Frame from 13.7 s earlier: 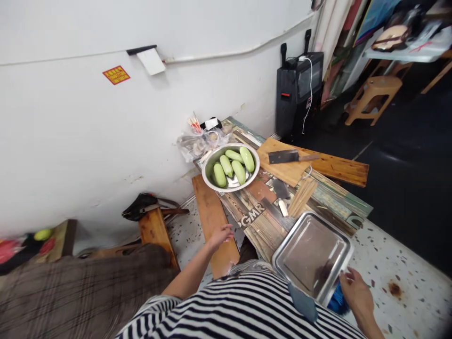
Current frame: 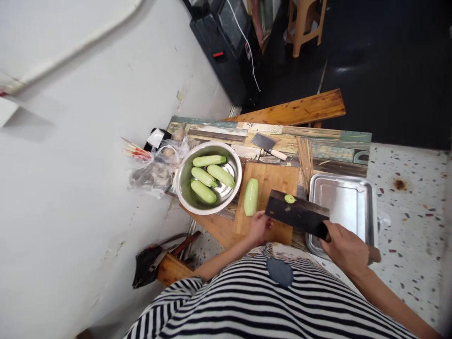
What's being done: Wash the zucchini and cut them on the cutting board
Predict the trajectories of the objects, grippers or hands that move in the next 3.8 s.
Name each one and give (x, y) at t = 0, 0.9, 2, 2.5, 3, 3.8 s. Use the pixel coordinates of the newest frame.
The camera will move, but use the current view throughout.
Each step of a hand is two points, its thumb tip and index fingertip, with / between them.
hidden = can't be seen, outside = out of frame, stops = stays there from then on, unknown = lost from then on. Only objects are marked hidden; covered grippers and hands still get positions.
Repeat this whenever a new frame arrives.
large dark cleaver: (302, 215) (344, 264) (386, 253) (309, 195) (286, 195) hidden
plump pale green zucchini: (251, 197) (251, 197) (265, 189) (275, 199) (282, 197) (284, 196)
left hand: (265, 205)/(266, 210) (338, 244)/(341, 236) (283, 200)/(268, 180) (272, 206)/(284, 206) (276, 199)/(267, 188) (276, 199)/(262, 187)
right hand: (326, 231)/(326, 223) (380, 289)/(376, 275) (405, 299)/(404, 291) (322, 217)/(325, 226) (303, 213)/(307, 216) unknown

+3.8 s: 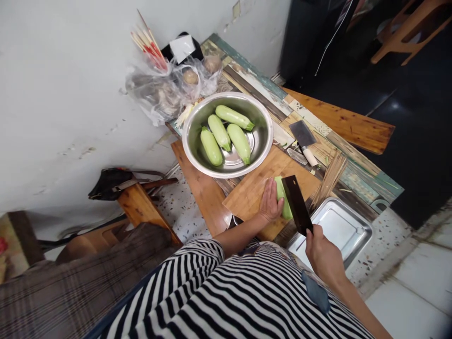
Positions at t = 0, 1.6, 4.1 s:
large dark cleaver: hidden (323, 197) (323, 228)
plump pale green zucchini: (284, 198) (288, 198) (286, 132)
left hand: (283, 199)/(276, 181) (285, 202)/(287, 185) (237, 119)/(243, 116)

